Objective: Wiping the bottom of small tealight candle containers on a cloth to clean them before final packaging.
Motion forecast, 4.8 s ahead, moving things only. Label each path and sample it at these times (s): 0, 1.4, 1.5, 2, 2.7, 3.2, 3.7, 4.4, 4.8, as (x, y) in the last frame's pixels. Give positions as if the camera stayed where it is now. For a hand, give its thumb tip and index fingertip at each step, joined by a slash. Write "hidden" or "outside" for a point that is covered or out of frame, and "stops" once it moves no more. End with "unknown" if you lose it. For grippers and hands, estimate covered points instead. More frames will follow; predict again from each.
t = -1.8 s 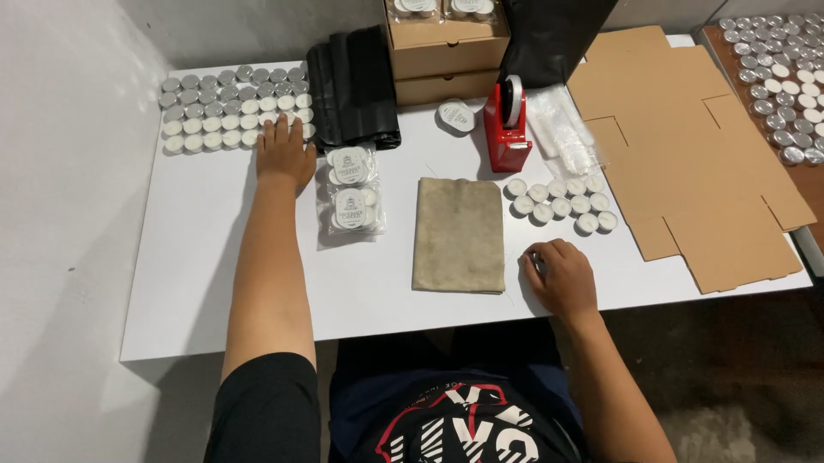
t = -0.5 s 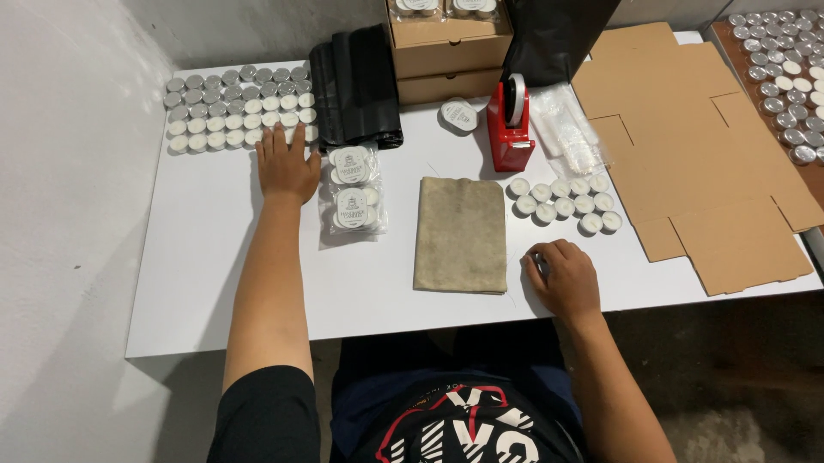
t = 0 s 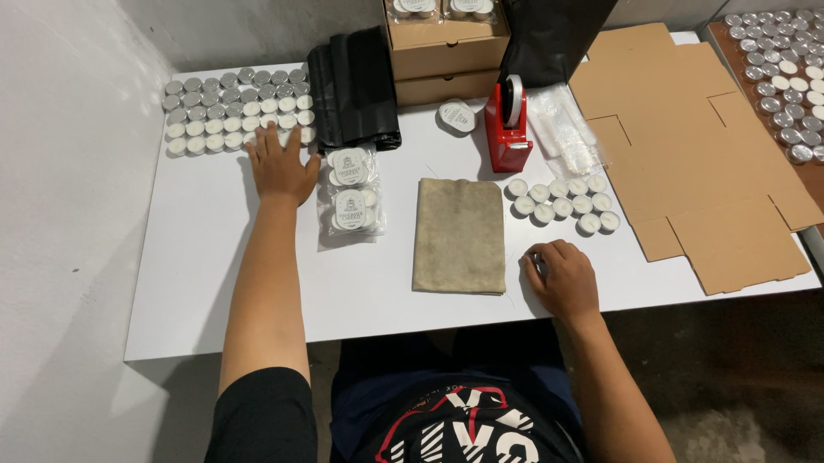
white tealight candle: (308, 134) (308, 134) (308, 134) (308, 134) (306, 134) (307, 136) (305, 142) (343, 271) (398, 272)
white tealight candle: (250, 140) (250, 140) (250, 140) (250, 140) (252, 140) (252, 143) (253, 152) (283, 276) (331, 279)
white tealight candle: hidden (272, 137) (272, 137) (272, 137) (270, 137) (271, 139) (271, 144) (304, 267) (354, 268)
white tealight candle: (286, 136) (286, 136) (286, 136) (286, 136) (289, 135) (290, 137) (288, 144) (324, 273) (377, 279)
left hand: (317, 154)/(296, 129) (318, 156)/(287, 134) (318, 157)/(289, 134) (318, 160)/(300, 133) (325, 167)/(308, 132) (324, 168)/(306, 134) (322, 178)/(306, 142) (373, 322)/(346, 270) (429, 321)/(400, 269)

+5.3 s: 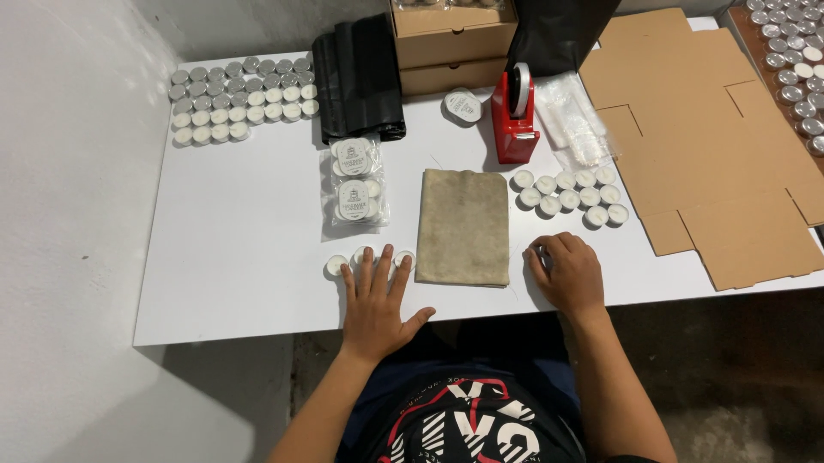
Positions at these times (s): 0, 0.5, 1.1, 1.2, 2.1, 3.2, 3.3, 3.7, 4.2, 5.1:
white tealight candle: (404, 260) (406, 261) (454, 247) (455, 248) (429, 248) (442, 210) (447, 217) (450, 226) (446, 231) (449, 219)
left hand: (436, 309)/(408, 258) (471, 338)/(440, 324) (477, 323)/(462, 282) (480, 322)/(460, 283) (473, 320)/(457, 293) (474, 321)/(466, 278) stops
right hand: (530, 251)/(536, 247) (420, 268)/(412, 238) (458, 259)/(447, 235) (458, 260)/(447, 238) (430, 259)/(419, 240) (441, 222)/(437, 201) (452, 234)/(446, 209) (447, 235)/(449, 214) (440, 242)/(442, 220) (454, 214)/(447, 208)

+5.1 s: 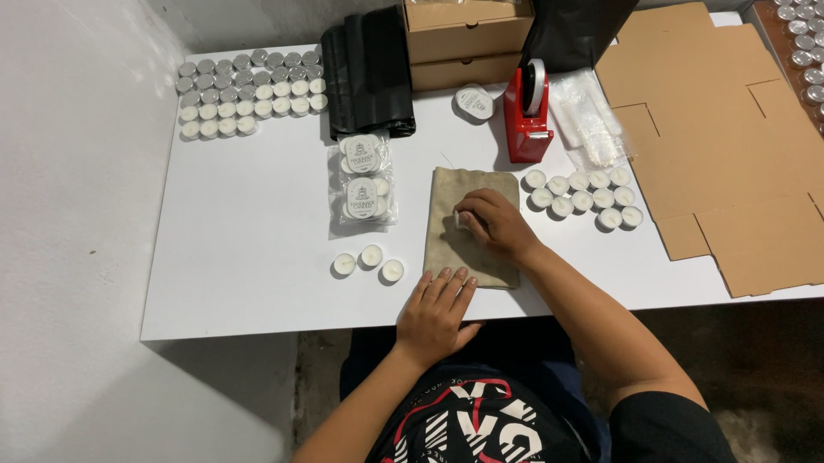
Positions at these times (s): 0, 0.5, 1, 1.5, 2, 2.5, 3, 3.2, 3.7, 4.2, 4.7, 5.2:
right hand: (464, 214)/(457, 207) (462, 221)/(459, 203) (455, 231)/(455, 212) (462, 216)/(463, 194) (460, 221)/(458, 199) (461, 222)/(461, 198) (459, 217)/(462, 192) (453, 244)/(454, 220) (454, 244)/(456, 220) (456, 237)/(456, 216) (458, 220)/(461, 199) (452, 234)/(456, 214)

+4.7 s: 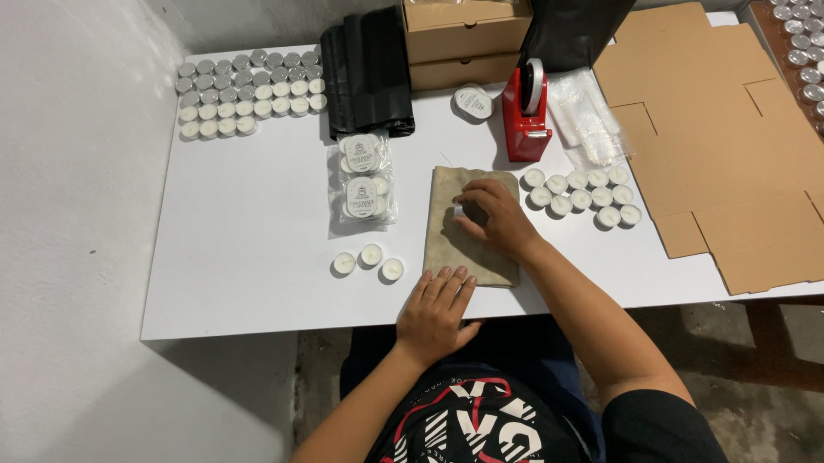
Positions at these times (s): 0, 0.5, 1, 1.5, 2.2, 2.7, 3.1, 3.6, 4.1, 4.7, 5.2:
white tealight candle: (458, 210) (456, 223) (459, 223) (458, 210) (455, 225) (459, 228) (460, 209) (463, 211) (460, 204) (461, 207) (464, 199)
right hand: (457, 218)/(460, 197) (452, 233)/(455, 212) (451, 235)/(456, 213) (455, 221)/(459, 199) (450, 238)/(456, 217) (450, 240)/(453, 219) (456, 225)/(456, 197) (463, 210)/(458, 199) (458, 212)/(456, 193) (462, 211)/(457, 196) (463, 207)/(462, 185)

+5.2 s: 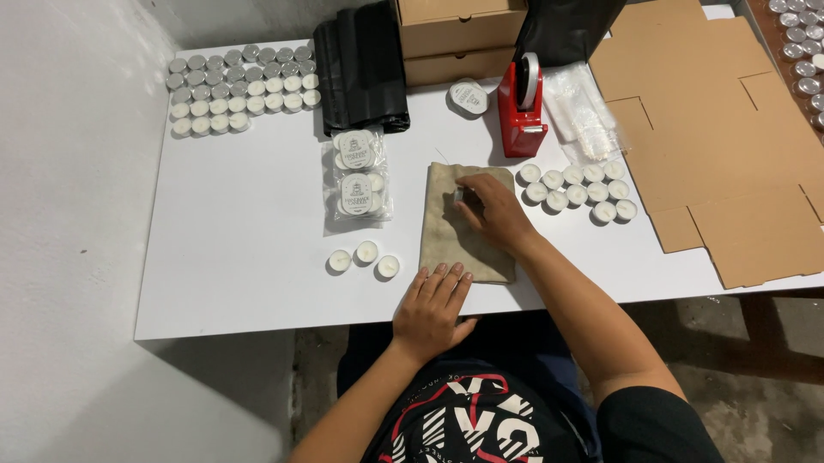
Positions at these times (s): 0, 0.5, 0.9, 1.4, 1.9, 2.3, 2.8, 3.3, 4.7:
white tealight candle: (460, 195) (457, 205) (458, 196) (460, 195) (459, 202) (452, 222) (453, 219) (456, 212) (456, 221)
right hand: (459, 204)/(457, 181) (454, 216)/(455, 194) (457, 210)/(459, 187) (456, 205)/(461, 183) (462, 195)/(457, 190) (450, 234)/(451, 210) (450, 229)/(451, 206) (453, 223)/(452, 199) (450, 231)/(452, 210)

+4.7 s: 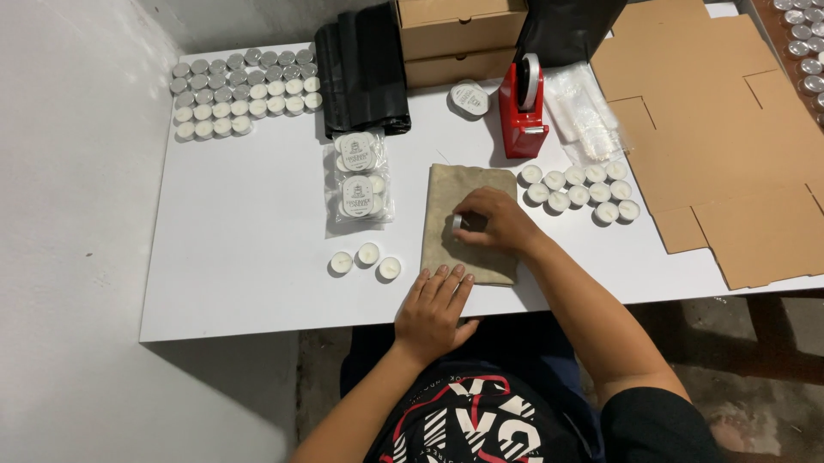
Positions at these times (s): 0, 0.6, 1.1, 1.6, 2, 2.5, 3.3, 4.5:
white tealight candle: (457, 223) (462, 196) (460, 197) (458, 225) (452, 233) (445, 235) (444, 206) (449, 175)
right hand: (451, 232)/(453, 211) (462, 211)/(462, 185) (457, 208)/(461, 186) (460, 236)/(457, 215) (453, 245)/(444, 227) (446, 246)/(436, 229) (447, 217)/(438, 199) (449, 186)/(444, 169)

